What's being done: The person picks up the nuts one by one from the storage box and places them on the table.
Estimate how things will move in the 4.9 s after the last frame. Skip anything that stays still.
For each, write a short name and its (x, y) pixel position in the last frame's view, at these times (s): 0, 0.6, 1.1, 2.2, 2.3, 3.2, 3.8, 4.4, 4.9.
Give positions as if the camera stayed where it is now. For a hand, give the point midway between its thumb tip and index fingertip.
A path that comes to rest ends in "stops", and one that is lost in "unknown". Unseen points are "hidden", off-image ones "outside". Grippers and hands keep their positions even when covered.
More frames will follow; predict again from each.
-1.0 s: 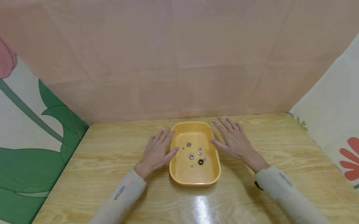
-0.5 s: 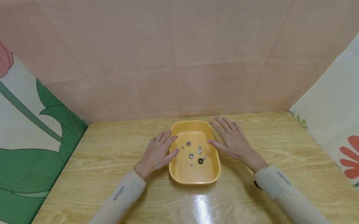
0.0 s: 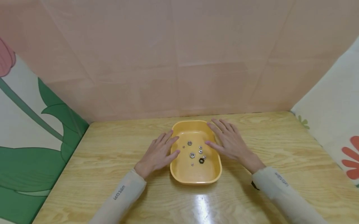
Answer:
right hand: (214, 133) (207, 135) (203, 135) (197, 136) (197, 137) (196, 138) (196, 141) stops

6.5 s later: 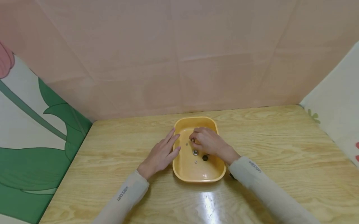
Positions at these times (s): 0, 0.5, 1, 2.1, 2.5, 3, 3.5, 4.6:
large silver hex nut: (192, 140) (191, 141) (191, 140) (197, 137) (203, 138) (208, 136) (214, 137) (228, 137)
right hand: (198, 142) (197, 142) (196, 142) (203, 139) (207, 139) (213, 138) (219, 137) (234, 138)

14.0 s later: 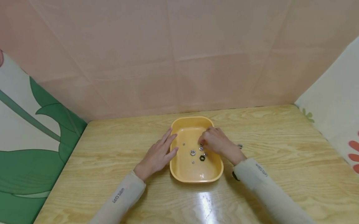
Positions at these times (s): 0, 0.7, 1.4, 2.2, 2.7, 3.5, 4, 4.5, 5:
small silver hex nut: (201, 145) (201, 145) (199, 144) (201, 142) (201, 140) (201, 139) (202, 138) (204, 135) (211, 134)
right hand: (208, 147) (208, 147) (205, 145) (206, 143) (206, 142) (207, 141) (208, 139) (211, 136) (217, 135)

